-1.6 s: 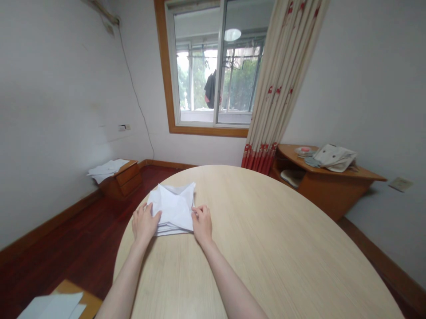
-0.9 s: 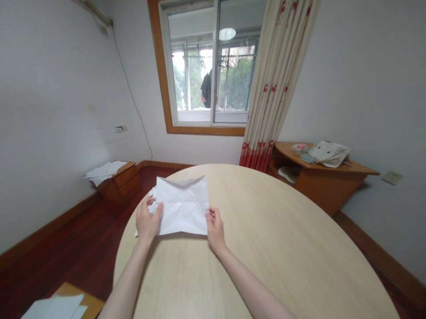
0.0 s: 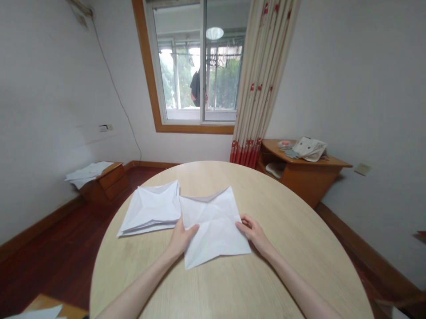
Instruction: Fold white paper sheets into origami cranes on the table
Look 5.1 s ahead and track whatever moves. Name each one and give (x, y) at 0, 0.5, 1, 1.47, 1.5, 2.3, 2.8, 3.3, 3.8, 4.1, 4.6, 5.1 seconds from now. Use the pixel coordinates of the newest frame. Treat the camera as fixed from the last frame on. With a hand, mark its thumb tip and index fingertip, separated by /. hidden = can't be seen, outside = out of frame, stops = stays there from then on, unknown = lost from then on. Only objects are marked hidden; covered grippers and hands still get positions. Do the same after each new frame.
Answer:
creased white square paper sheet: (214, 227) (217, 234) (216, 232) (217, 236) (217, 235) (218, 239) (215, 237) (214, 237) (213, 238) (212, 237) (213, 238) (218, 240)
left hand: (199, 224)/(195, 215) (200, 230)/(199, 224) (192, 225)/(188, 202) (190, 224)/(193, 214) (190, 224)/(193, 214) (205, 233)/(210, 223) (212, 251)/(214, 237) (206, 243)/(210, 241) (209, 245)/(211, 227) (210, 246)/(212, 227) (209, 247)/(213, 228) (208, 262)/(216, 234)
right hand: (235, 222)/(235, 222) (235, 224)/(233, 217) (237, 226)/(238, 204) (242, 220)/(236, 209) (242, 221)/(235, 212) (236, 239)/(225, 230) (225, 246)/(221, 243) (224, 242)/(215, 227) (219, 244)/(214, 227) (217, 244)/(212, 226) (218, 245)/(214, 226) (224, 248)/(218, 228)

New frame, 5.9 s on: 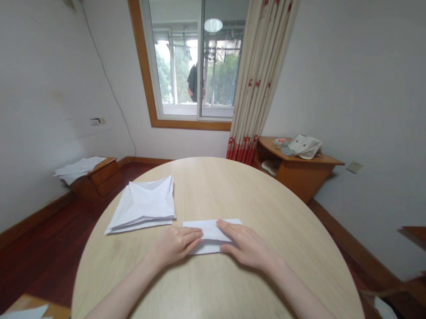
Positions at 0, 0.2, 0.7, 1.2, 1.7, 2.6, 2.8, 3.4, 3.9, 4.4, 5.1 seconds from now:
creased white square paper sheet: (212, 236) (211, 239) (214, 249) (211, 244) (211, 236) (217, 243) (217, 239) (218, 237) (215, 242) (219, 252) (219, 249)
left hand: (200, 239)/(205, 237) (198, 235)/(203, 230) (187, 228)/(194, 217) (185, 224)/(195, 222) (195, 228)/(201, 224) (208, 266)/(213, 236) (208, 272)/(212, 236) (208, 275)/(212, 241) (200, 235)/(206, 228) (200, 253)/(202, 217) (197, 239)/(202, 211)
right hand: (222, 248)/(215, 224) (227, 235)/(218, 230) (233, 224)/(224, 218) (233, 227)/(221, 221) (223, 230)/(218, 219) (218, 242)/(215, 224) (222, 236)/(219, 225) (224, 232)/(217, 225) (224, 236)/(221, 214) (229, 245)/(231, 205) (231, 236)/(232, 199)

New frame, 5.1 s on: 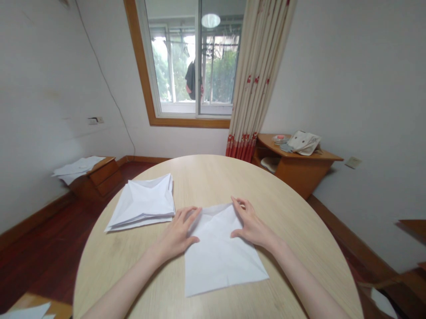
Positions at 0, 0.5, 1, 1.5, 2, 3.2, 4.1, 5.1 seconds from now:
creased white square paper sheet: (219, 245) (214, 239) (215, 244) (217, 245) (210, 232) (210, 234) (211, 234) (213, 239)
left hand: (197, 236)/(202, 208) (191, 221)/(202, 208) (191, 234)/(202, 219) (196, 235)/(205, 227) (198, 234)/(208, 227) (208, 242)/(209, 224) (202, 253)/(209, 224) (196, 230)/(206, 222)
right hand: (231, 232)/(232, 195) (234, 217)/(233, 193) (237, 216)/(227, 209) (237, 218)/(226, 212) (222, 230)/(215, 226) (214, 238)/(213, 219) (214, 254)/(212, 220) (226, 228)/(220, 223)

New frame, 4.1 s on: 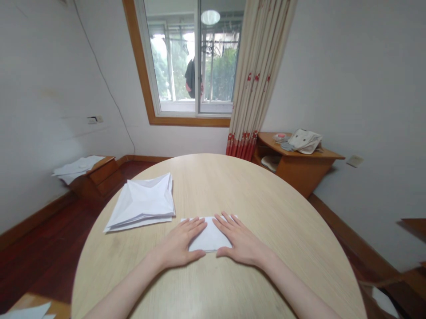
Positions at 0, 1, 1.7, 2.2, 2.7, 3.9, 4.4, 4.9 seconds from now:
creased white square paper sheet: (210, 234) (213, 239) (210, 249) (214, 250) (216, 244) (217, 242) (217, 246) (215, 250)
left hand: (201, 254)/(208, 224) (195, 231)/(205, 222) (184, 221)/(195, 212) (195, 226)/(198, 220) (197, 235)/(202, 217) (197, 237)/(194, 201) (193, 233)/(193, 200) (190, 229)/(204, 211)
right hand: (214, 254)/(212, 220) (226, 228)/(220, 223) (227, 227)/(213, 213) (217, 239)/(213, 223) (221, 238)/(211, 222) (225, 232)/(236, 198) (231, 227)/(230, 200) (232, 230)/(220, 217)

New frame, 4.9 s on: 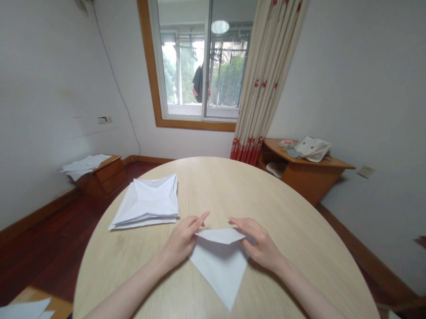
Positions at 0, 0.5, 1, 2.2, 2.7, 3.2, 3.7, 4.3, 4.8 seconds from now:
creased white square paper sheet: (221, 255) (221, 257) (223, 260) (221, 251) (221, 251) (221, 251) (225, 247) stops
left hand: (195, 232)/(210, 213) (214, 254)/(217, 232) (212, 248)/(219, 239) (213, 251)/(217, 234) (213, 250)/(216, 232) (211, 250)/(215, 233) (188, 239)/(203, 233) (186, 229)/(191, 235) (191, 230)/(202, 223)
right hand: (239, 235)/(227, 221) (243, 245)/(224, 236) (229, 243)/(221, 241) (228, 244)/(218, 232) (226, 244)/(217, 230) (226, 244)/(216, 230) (230, 240)/(222, 227) stops

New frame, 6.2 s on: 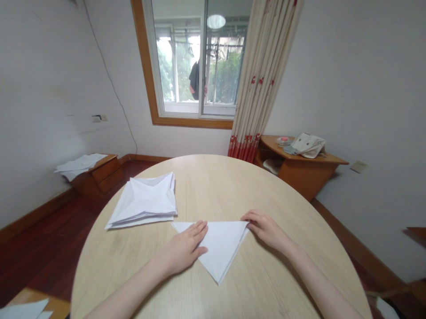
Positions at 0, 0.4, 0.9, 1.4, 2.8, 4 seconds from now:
creased white square paper sheet: (216, 245) (217, 244) (215, 244) (215, 245) (219, 249) (223, 250)
left hand: (205, 248)/(209, 228) (207, 246)/(209, 229) (214, 253)/(212, 228) unknown
right hand: (249, 223)/(242, 225) (256, 223)/(240, 218) (221, 240)/(217, 223) (222, 241)/(219, 222) (234, 272)/(221, 228) (239, 225)/(229, 215)

